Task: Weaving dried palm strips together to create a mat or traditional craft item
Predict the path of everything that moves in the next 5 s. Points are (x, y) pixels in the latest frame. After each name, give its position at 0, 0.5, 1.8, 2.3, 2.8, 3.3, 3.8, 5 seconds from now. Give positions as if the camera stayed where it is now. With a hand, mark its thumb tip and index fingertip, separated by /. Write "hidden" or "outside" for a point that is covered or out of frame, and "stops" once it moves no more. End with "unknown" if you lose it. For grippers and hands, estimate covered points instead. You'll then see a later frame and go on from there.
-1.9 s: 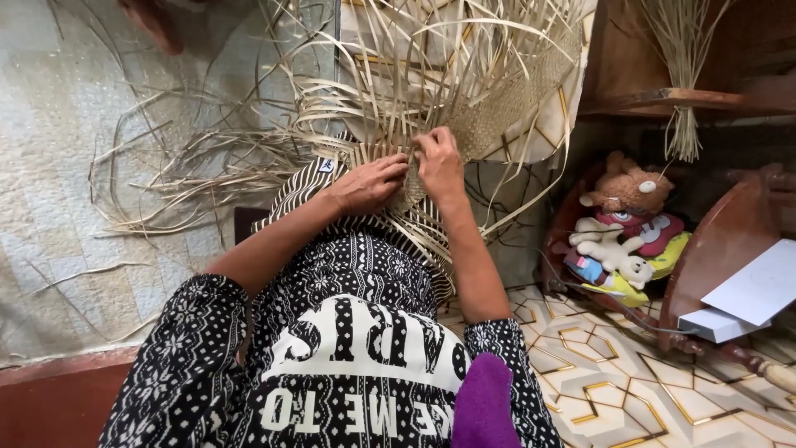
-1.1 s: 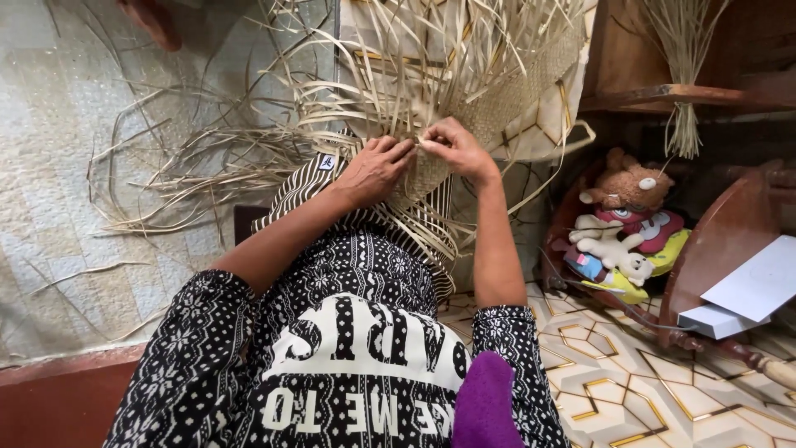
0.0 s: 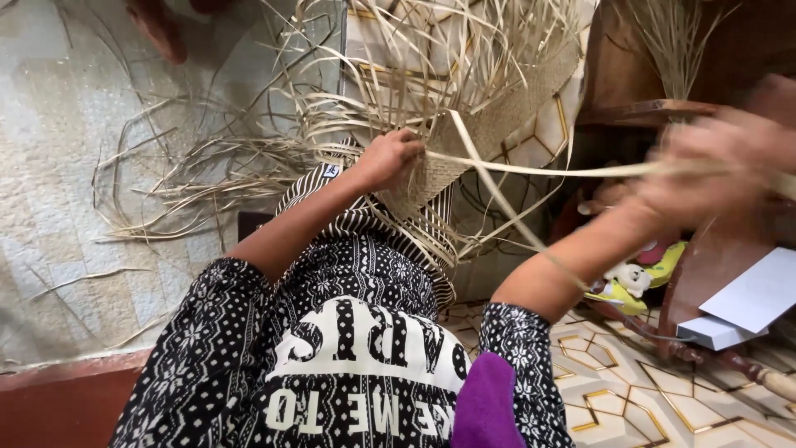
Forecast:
partly woven palm mat: (479, 118) (476, 111) (464, 128) (467, 131) (466, 132) (467, 135) (473, 126) (470, 129)
left hand: (418, 157)/(427, 149) (363, 144)/(368, 144) (363, 152)/(360, 150) (360, 158)/(366, 157) (371, 159)/(367, 165) (376, 165)/(373, 165) (374, 167)/(374, 169) (378, 170)/(375, 172)
right hand: (772, 164)/(721, 157) (407, 119)/(420, 125) (552, 25)/(558, 19) (365, 128)/(369, 131) (369, 186)/(369, 187) (376, 172)/(377, 175) (399, 142)/(403, 137) (387, 182)/(390, 198)

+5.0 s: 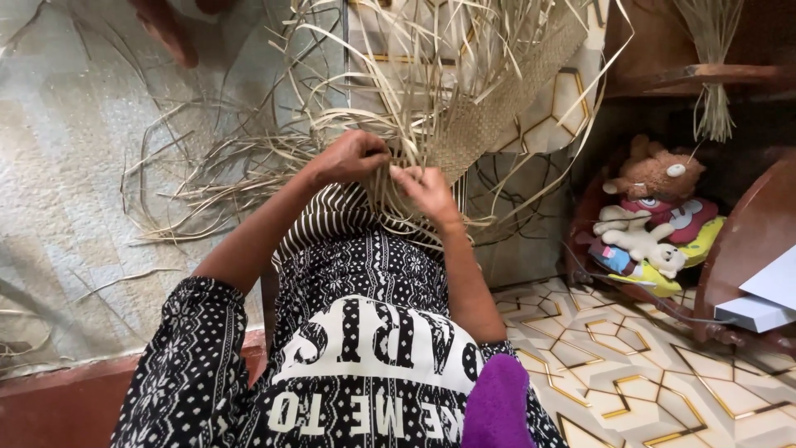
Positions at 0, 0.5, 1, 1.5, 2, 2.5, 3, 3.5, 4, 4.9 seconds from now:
partly woven palm mat: (479, 115) (482, 104) (476, 114) (471, 116) (472, 112) (484, 100) stops
left hand: (385, 165)/(383, 166) (385, 165)/(385, 163) (392, 167)/(389, 165) (354, 160)/(364, 151) (388, 158)/(378, 157) (396, 168)/(396, 166) (396, 158)/(401, 164) (402, 159)/(400, 163) (405, 167)/(396, 168) (406, 164)/(410, 167)
right hand: (394, 176)/(398, 193) (422, 126)/(429, 127) (383, 182)/(392, 175) (378, 179)/(384, 183) (385, 176)/(388, 179) (407, 140)/(413, 144) (401, 155)/(408, 161) (405, 166)/(409, 187) (418, 138)/(425, 137) (413, 163)/(416, 173)

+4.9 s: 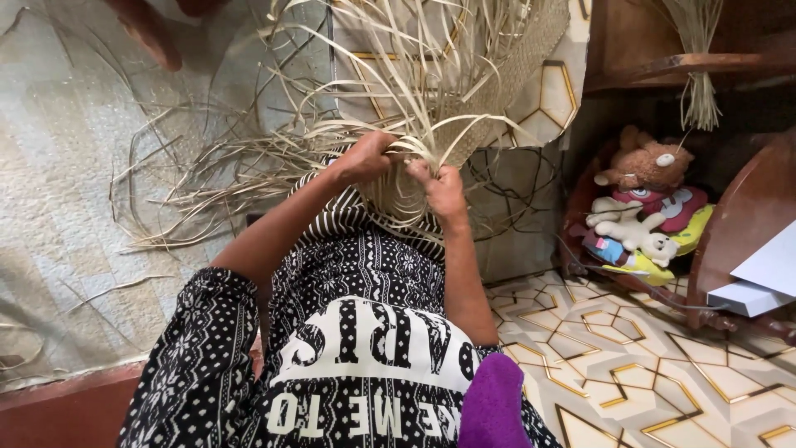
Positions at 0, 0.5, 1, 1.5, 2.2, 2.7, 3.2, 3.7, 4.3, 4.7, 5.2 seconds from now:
left hand: (398, 165)/(402, 168) (400, 170)/(393, 173) (405, 163)/(405, 161) (405, 158)/(398, 152) (401, 163)/(402, 164) (399, 163)/(405, 165) (401, 158)/(408, 159) (400, 161)/(409, 161) (401, 162)/(409, 163) (400, 161)/(408, 164) (403, 160)/(406, 152)
right hand: (405, 164)/(407, 173) (409, 150)/(417, 150) (412, 163)/(425, 173) (412, 164)/(414, 177) (420, 143)/(427, 138) (408, 168)/(414, 181) (413, 172)/(410, 183) (416, 154)/(422, 154) (419, 141)/(420, 136) (424, 146)/(422, 138) (428, 151)/(483, 123)

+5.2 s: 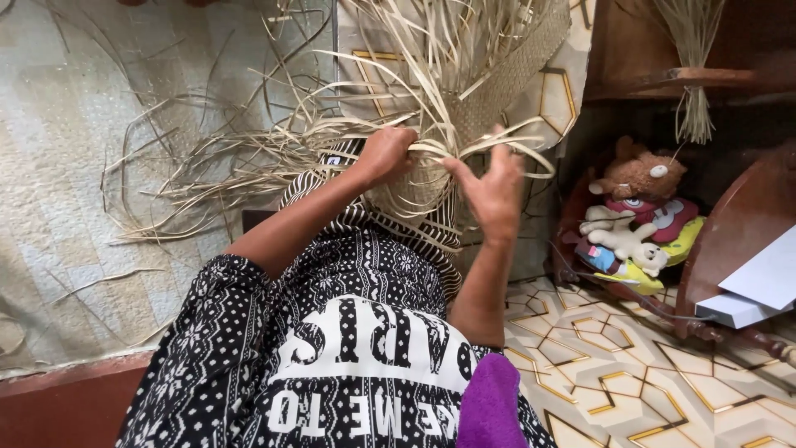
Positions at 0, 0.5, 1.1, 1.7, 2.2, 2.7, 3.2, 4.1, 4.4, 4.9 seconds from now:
partly woven palm mat: (475, 97) (475, 96) (466, 102) (468, 92) (452, 91) (452, 93) (458, 92) (454, 100) (452, 102) (447, 105)
left hand: (407, 160)/(410, 152) (412, 157)/(409, 146) (417, 146)/(417, 147) (414, 149)/(413, 144) (417, 140)/(417, 133) (413, 155)/(417, 144) (415, 154)/(417, 144) (412, 161)/(419, 148) (407, 95)/(410, 99) (322, 21)/(309, 34)
right hand: (437, 153)/(492, 127) (391, 154)/(419, 160) (482, 93)/(533, 36) (390, 175)/(419, 145) (404, 201)/(430, 166) (439, 197)/(446, 199) (431, 185)/(438, 191) (397, 213)/(428, 172) (416, 213)/(417, 180) (405, 206)/(426, 176)

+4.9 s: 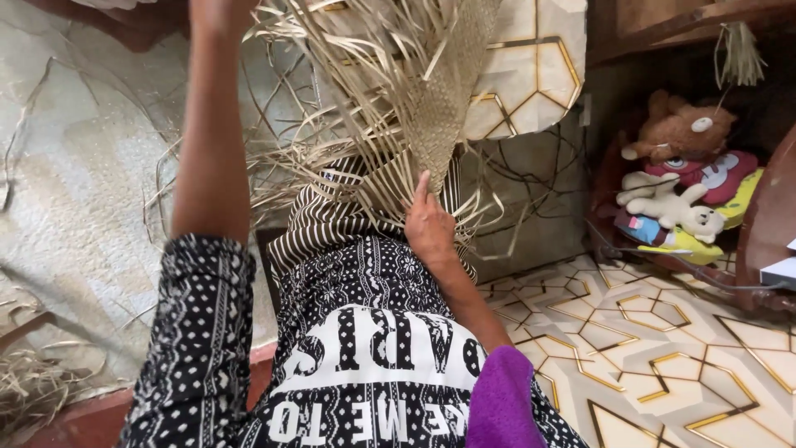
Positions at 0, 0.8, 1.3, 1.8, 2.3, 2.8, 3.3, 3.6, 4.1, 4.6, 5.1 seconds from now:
partly woven palm mat: (438, 93) (434, 83) (437, 82) (447, 78) (449, 76) (449, 67) (441, 73) (441, 75) (436, 80) (444, 75) (442, 82)
left hand: (302, 33)/(292, 48) (400, 166)/(411, 156) (398, 173)/(409, 157) (412, 172)/(427, 151) (418, 171)/(427, 149) (430, 167)/(436, 150) (425, 129)/(414, 156) (359, 176)/(354, 188) (297, 178)/(304, 169) (379, 161)/(382, 159) (381, 170)/(385, 166)
right hand: (411, 201)/(428, 169) (412, 142)/(399, 129) (408, 140)/(409, 136) (429, 141)/(430, 131) (424, 138)/(429, 138) (410, 150)/(373, 142) (420, 126)/(416, 116) (413, 128)/(415, 118) (411, 131)/(417, 120) (411, 125)/(414, 116) (378, 146)/(383, 150)

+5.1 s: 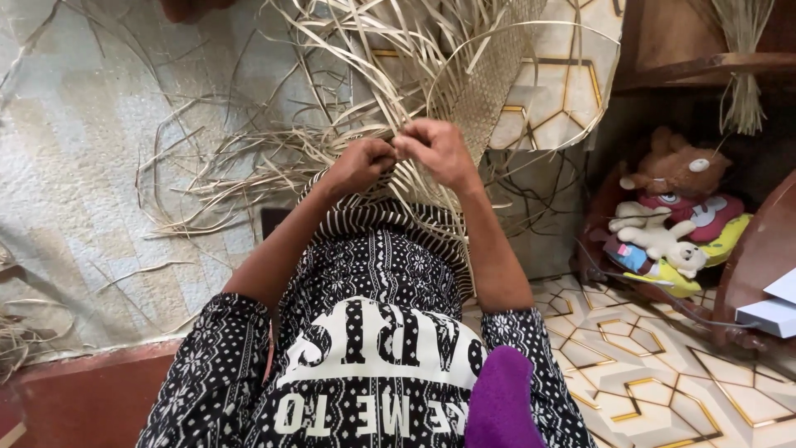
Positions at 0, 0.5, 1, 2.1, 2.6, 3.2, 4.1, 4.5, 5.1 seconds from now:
left hand: (391, 169)/(396, 166) (400, 166)/(401, 164) (402, 159)/(405, 155) (401, 154)/(404, 154) (405, 148)/(402, 154) (408, 158)/(409, 155) (419, 159)/(420, 166) (419, 149)/(421, 154) (418, 151)/(420, 154)
right hand: (396, 146)/(400, 150) (408, 177)/(414, 172) (407, 145)/(404, 144) (407, 169)/(412, 163) (413, 158)/(416, 168) (401, 153)/(410, 146) (413, 172)/(422, 164) (429, 161)/(433, 159) (431, 151)/(425, 148)

